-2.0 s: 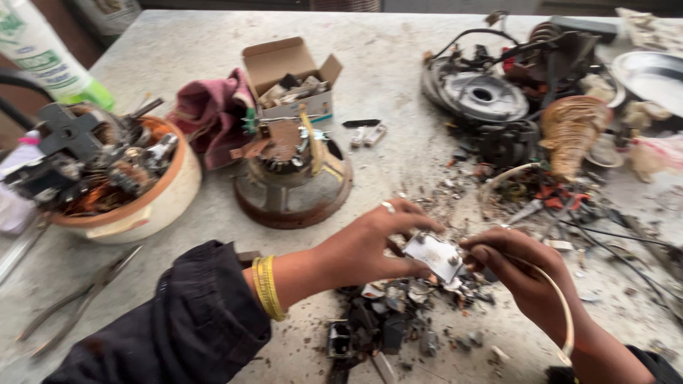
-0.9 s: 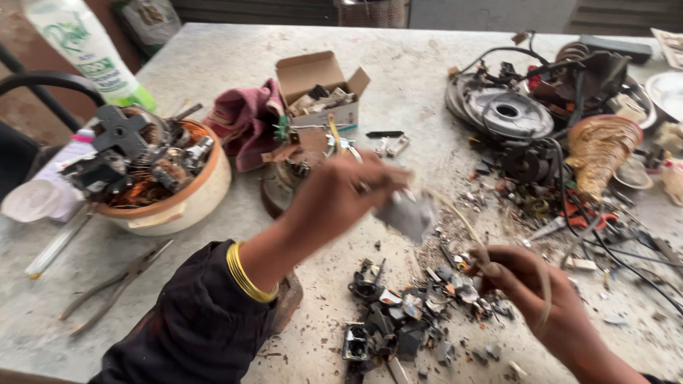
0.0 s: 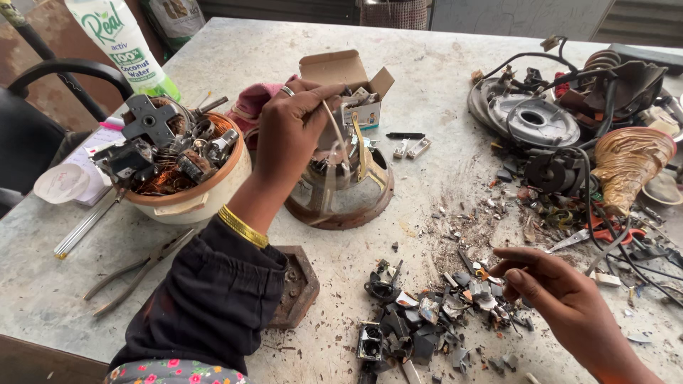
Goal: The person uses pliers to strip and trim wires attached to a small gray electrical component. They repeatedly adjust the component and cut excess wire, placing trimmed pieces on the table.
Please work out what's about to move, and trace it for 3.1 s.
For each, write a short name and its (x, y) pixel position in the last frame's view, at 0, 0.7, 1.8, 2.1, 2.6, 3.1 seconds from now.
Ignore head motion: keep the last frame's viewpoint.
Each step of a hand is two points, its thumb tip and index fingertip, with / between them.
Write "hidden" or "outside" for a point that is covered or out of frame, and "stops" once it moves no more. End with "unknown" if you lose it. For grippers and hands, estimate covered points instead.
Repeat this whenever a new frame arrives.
small gray component with white wires: (335, 137) (472, 280) (480, 259) (480, 271) (483, 273) (478, 259)
left hand: (335, 105)/(341, 94) (465, 241)/(488, 245) (470, 276)/(481, 235) (460, 269)/(467, 249) (464, 278)/(466, 270) (469, 278)/(468, 262)
right hand: (518, 275)/(500, 256) (500, 287)/(486, 274) (512, 288)/(520, 249) (520, 287)/(512, 268) (504, 275)/(506, 265) (513, 262)/(509, 258)

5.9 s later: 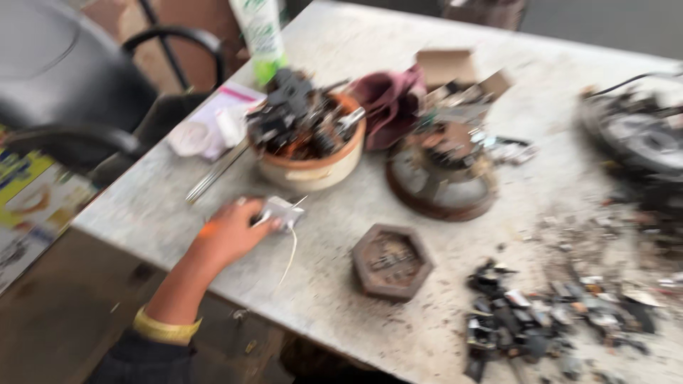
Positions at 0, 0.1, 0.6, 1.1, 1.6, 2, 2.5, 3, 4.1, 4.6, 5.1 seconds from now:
small gray component with white wires: (281, 212) (280, 216) (301, 222) (314, 220) (253, 206) (609, 186) (528, 189) (545, 213) (576, 251) (565, 229) (552, 207)
metal long-nose pliers: (264, 224) (264, 224) (264, 224) (264, 224) (281, 239) (551, 287) (621, 256) (535, 285) (604, 277) (609, 265) (601, 266)
left hand: (282, 219)/(267, 208) (278, 226)/(265, 221) (297, 234)/(282, 222) (301, 236)/(293, 219) (281, 217)/(280, 203) (593, 226)/(591, 217) (513, 191)/(507, 178) (541, 221)/(530, 200) (580, 277)/(574, 234) (562, 249)/(554, 235) (549, 227)/(542, 212)

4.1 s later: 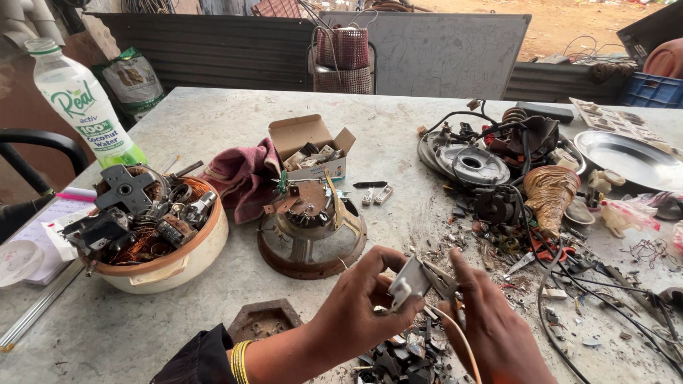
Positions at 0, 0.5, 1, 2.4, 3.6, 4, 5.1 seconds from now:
small gray component with white wires: (410, 283) (401, 263) (385, 247) (401, 267) (390, 259) (396, 261) (387, 278)
metal long-nose pliers: (450, 293) (447, 283) (459, 279) (442, 312) (432, 310) (445, 310) (424, 320)
left hand: (418, 306)/(404, 267) (403, 283)/(395, 271) (387, 266)/(380, 253) (391, 265)/(396, 265) (396, 278)/(380, 270) (396, 274)/(391, 261) (401, 280)/(380, 273)
right hand: (442, 312)/(456, 252) (451, 306)/(458, 253) (459, 308)/(456, 278) (444, 341)/(427, 324) (420, 344)/(428, 295) (439, 340)/(436, 309) (416, 356)/(422, 309)

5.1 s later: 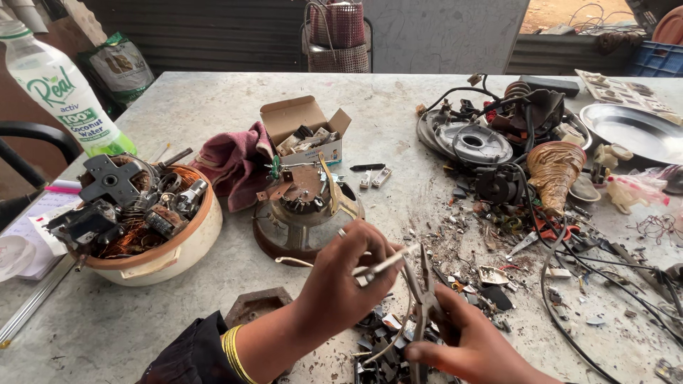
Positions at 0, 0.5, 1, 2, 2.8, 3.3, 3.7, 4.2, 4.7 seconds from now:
small gray component with white wires: (384, 265) (389, 263) (385, 256) (390, 269) (389, 252) (400, 270) (397, 277) (390, 258) (384, 227)
metal long-nose pliers: (425, 304) (436, 305) (436, 289) (442, 293) (458, 303) (448, 291) (430, 301) (428, 290) (448, 274)
left hand: (399, 265)/(377, 259) (401, 268)/(380, 260) (403, 265)/(386, 248) (403, 273)/(392, 267) (397, 258)/(397, 250) (403, 288)/(400, 260) (413, 294)/(409, 264) (406, 269)/(406, 247) (377, 233)/(376, 219)
right hand: (416, 340)/(422, 292) (424, 338)/(424, 285) (424, 314)/(434, 267) (446, 327)/(437, 273) (447, 335)/(425, 301) (446, 306)/(441, 280) (437, 320)/(426, 292) (458, 312)/(425, 291) (469, 322)/(451, 285)

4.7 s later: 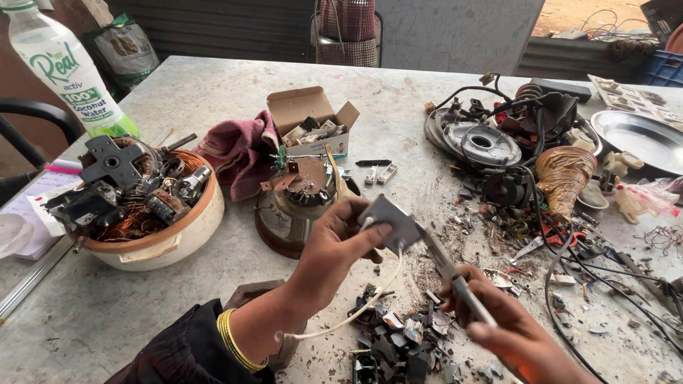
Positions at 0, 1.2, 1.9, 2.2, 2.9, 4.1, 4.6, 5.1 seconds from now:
metal long-nose pliers: (452, 275) (446, 269) (451, 276) (449, 279) (449, 277) (434, 277) (442, 283) (444, 283)
left hand: (384, 230)/(382, 215) (385, 238)/(370, 231) (386, 237)/(378, 231) (377, 226)/(383, 227) (379, 221)/(389, 229) (376, 228)/(381, 223) (373, 224)/(379, 233) (373, 223)/(379, 232)
right hand: (471, 324)/(454, 286) (449, 304)/(453, 294) (450, 296)/(450, 296) (450, 304)/(447, 302) (460, 306)/(442, 296) (445, 298)/(429, 290) (450, 302)/(436, 318) (457, 298)/(445, 328)

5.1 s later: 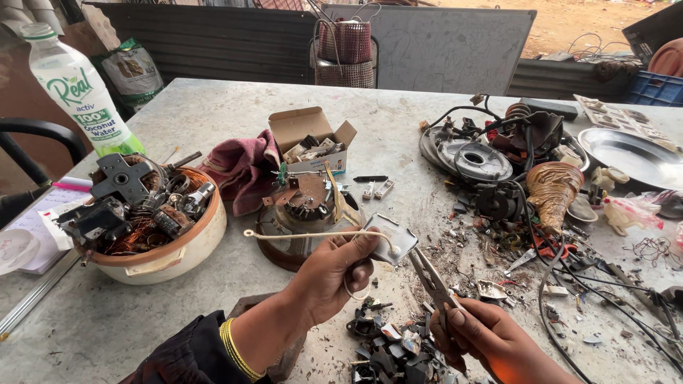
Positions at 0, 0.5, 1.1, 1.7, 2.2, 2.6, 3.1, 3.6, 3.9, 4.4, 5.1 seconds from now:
small gray component with white wires: (388, 239) (383, 231) (379, 242) (378, 243) (393, 258) (385, 242) (392, 254) (392, 254) (392, 252) (401, 274) (436, 288)
metal long-nose pliers: (440, 293) (433, 287) (447, 276) (446, 273) (450, 280) (450, 275) (448, 281) (445, 289) (455, 278) (462, 295) hidden
left hand: (371, 236)/(376, 244) (375, 237)/(378, 229) (382, 250)/(377, 243) (386, 252)/(377, 243) (400, 271)/(392, 258) (387, 254)/(376, 239) (394, 265)/(385, 248) (398, 266)/(388, 250) (396, 265)/(393, 248) (409, 287)/(403, 262) (412, 291)/(410, 271)
right hand: (453, 308)/(442, 338) (441, 312)/(426, 315) (446, 302)/(447, 290) (443, 303)/(455, 287) (452, 307)/(449, 308) (457, 302)/(441, 287) (458, 318)/(438, 283) (453, 325)/(442, 298) (459, 306)/(446, 290) (444, 302)/(448, 287) (466, 297)/(456, 287)

